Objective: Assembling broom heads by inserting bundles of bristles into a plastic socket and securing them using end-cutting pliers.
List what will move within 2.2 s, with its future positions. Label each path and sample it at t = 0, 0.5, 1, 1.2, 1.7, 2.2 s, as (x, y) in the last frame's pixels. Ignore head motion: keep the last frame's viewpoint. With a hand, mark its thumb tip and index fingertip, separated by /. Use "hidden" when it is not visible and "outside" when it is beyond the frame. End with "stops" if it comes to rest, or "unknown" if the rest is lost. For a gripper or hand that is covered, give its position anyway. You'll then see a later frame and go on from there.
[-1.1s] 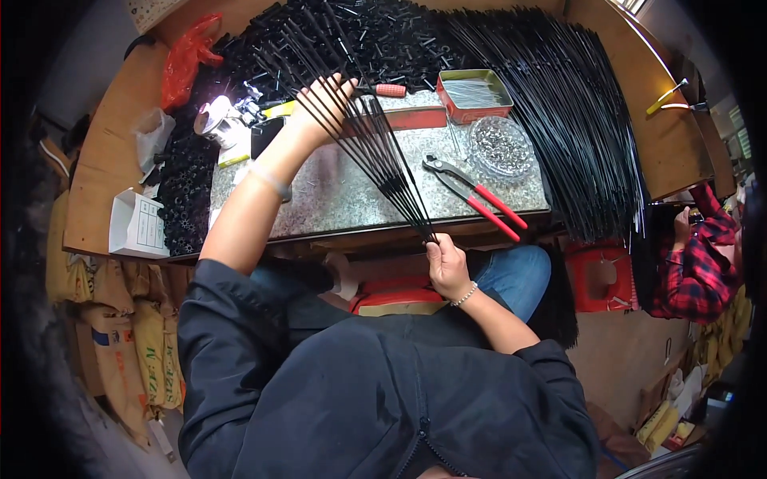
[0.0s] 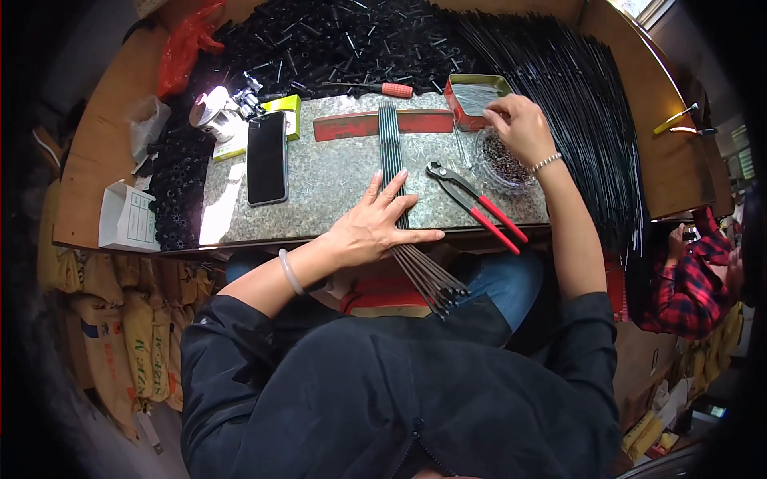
right hand: (486, 114)/(490, 108) (476, 99)/(480, 95) (413, 107)/(416, 105) (414, 106)/(415, 104) (409, 108)/(413, 105) (403, 109)/(405, 106)

